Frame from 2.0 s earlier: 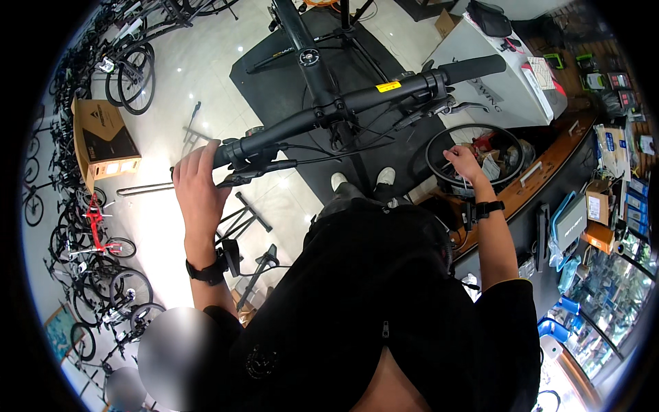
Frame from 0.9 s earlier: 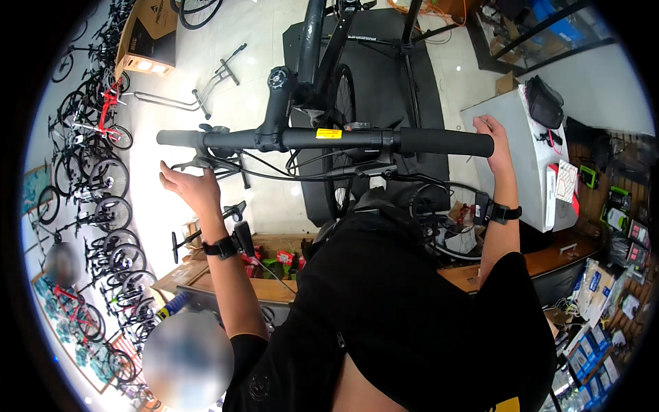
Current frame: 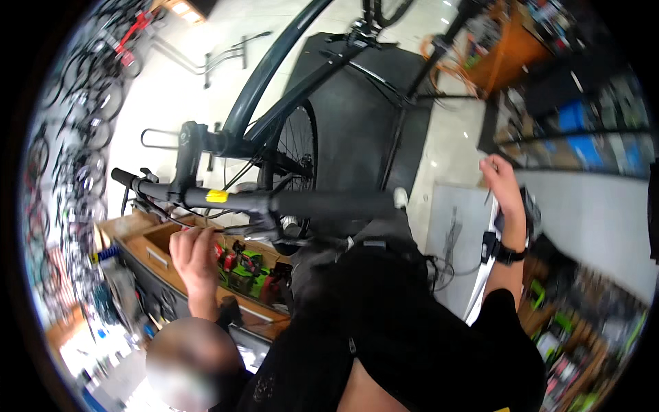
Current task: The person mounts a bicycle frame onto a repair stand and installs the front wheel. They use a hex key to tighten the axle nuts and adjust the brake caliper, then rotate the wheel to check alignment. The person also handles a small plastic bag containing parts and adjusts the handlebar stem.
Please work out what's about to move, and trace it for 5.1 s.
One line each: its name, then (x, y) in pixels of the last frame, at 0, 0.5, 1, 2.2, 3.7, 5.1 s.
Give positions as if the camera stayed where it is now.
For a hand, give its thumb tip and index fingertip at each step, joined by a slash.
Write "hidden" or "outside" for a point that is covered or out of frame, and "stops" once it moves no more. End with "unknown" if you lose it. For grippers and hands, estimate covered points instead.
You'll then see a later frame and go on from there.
silver hex key: (488, 194) (467, 194) (419, 196) hidden (361, 128) (339, 141)
bicycle front wheel with fork: (291, 168) (291, 168) (283, 171) (262, 183) (269, 213) (268, 203)
left hand: (211, 238)/(208, 232) (301, 280)/(287, 269) (368, 330)/(348, 319) (264, 230)/(247, 248) (296, 188)/(292, 189) (299, 191)/(289, 187)
right hand: (479, 163)/(481, 170) (428, 135)/(418, 130) (417, 223)/(363, 192) (339, 105)/(330, 91) (355, 137)/(344, 125) (340, 141)/(347, 145)

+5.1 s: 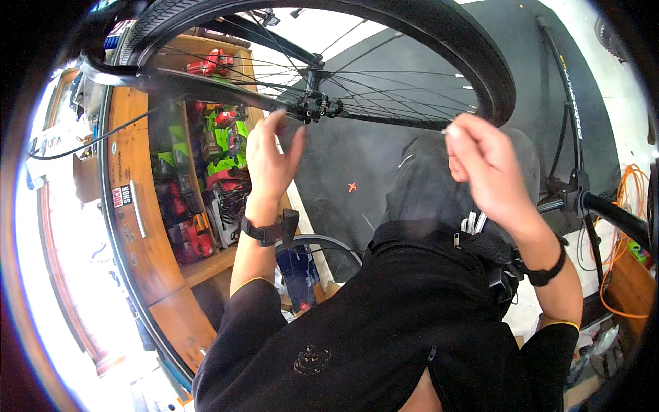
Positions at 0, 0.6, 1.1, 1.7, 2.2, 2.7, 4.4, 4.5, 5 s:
silver hex key: (446, 131) (396, 82) (387, 59) (380, 53) (395, 60) (390, 77) (375, 66) (375, 66) (390, 82)
left hand: (298, 129)/(280, 108) (296, 100)/(286, 95) (313, 91)/(298, 81) (317, 92)/(299, 82) (320, 89)/(304, 77) (313, 84)/(295, 79) stops
right hand: (447, 135)/(450, 157) (352, 131)/(356, 124) (359, 117)/(361, 111) (365, 110)/(372, 104) (363, 107)/(368, 102) (365, 113)/(403, 83) (369, 120)/(374, 115) (369, 120)/(375, 115) (380, 117)/(390, 96)

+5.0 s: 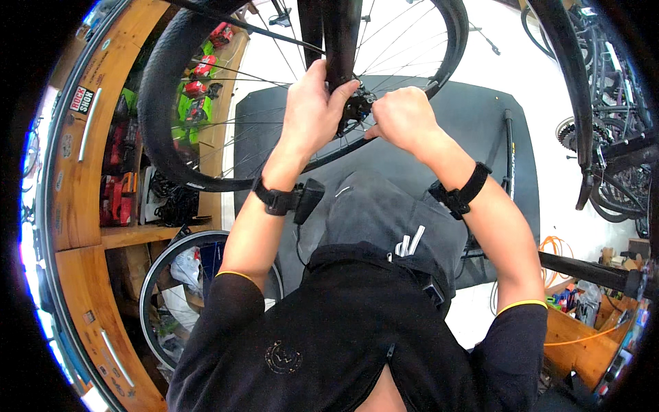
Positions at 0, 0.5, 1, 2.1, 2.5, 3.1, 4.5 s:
silver hex key: (396, 113) (409, 160) (399, 103) (396, 115) stops
left hand: (355, 84)/(339, 75) (352, 86)/(342, 71) (323, 76)/(328, 59) (381, 113)/(393, 113) (378, 96)/(390, 105) (383, 100)/(395, 105) (386, 101)/(396, 112)
right hand: (375, 137)/(391, 123) (356, 166)/(362, 159) (441, 122)/(430, 117) (432, 109)/(423, 127) (436, 126)/(428, 127) (431, 124)/(435, 112) (434, 136)/(447, 120)

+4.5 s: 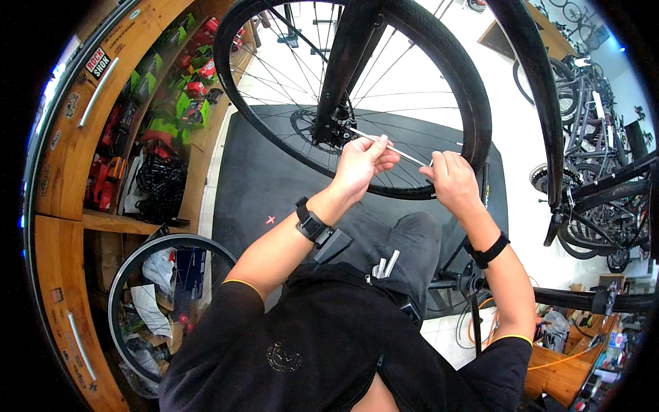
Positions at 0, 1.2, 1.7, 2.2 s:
right hand: (422, 171)/(435, 159) (420, 173)/(429, 166) (423, 170)/(433, 151) (420, 163)/(423, 173)

